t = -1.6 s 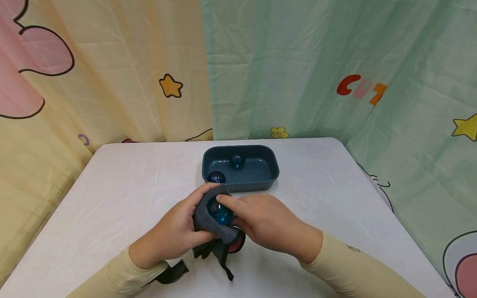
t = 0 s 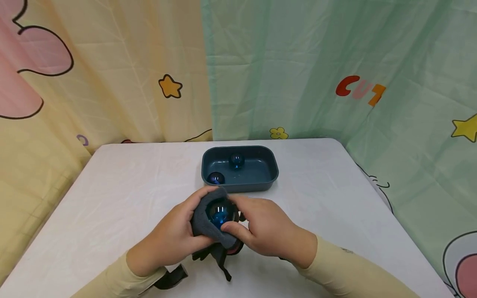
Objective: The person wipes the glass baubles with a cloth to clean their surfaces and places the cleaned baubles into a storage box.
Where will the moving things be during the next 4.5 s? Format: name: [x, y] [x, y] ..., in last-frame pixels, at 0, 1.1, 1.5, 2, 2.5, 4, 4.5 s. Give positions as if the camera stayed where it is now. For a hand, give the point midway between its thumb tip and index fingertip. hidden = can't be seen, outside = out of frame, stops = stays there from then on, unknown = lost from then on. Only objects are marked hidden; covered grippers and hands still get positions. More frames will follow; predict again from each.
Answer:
left hand: [220, 212] [217, 210] [221, 209] [221, 207] [222, 208] [216, 202] [220, 205]
right hand: [221, 217] [221, 214] [223, 213] [223, 209] [226, 212] [221, 207] [223, 208]

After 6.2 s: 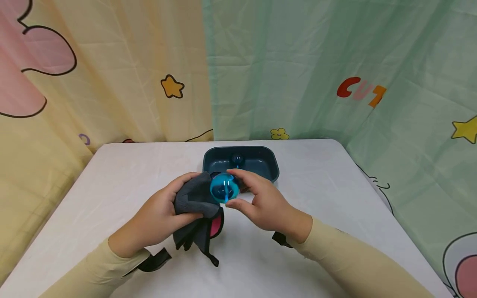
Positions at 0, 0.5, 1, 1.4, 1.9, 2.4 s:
translucent blue glass bauble: [224, 188] [251, 156] [253, 155] [251, 161] [249, 168] [248, 171]
dark gray cleaning cloth: [196, 208] [153, 192] [166, 194] [176, 205] [172, 205] [172, 205]
left hand: [200, 195] [160, 183] [170, 190] [184, 200] [185, 204] [185, 206]
right hand: [225, 188] [249, 156] [250, 153] [248, 160] [245, 169] [244, 172]

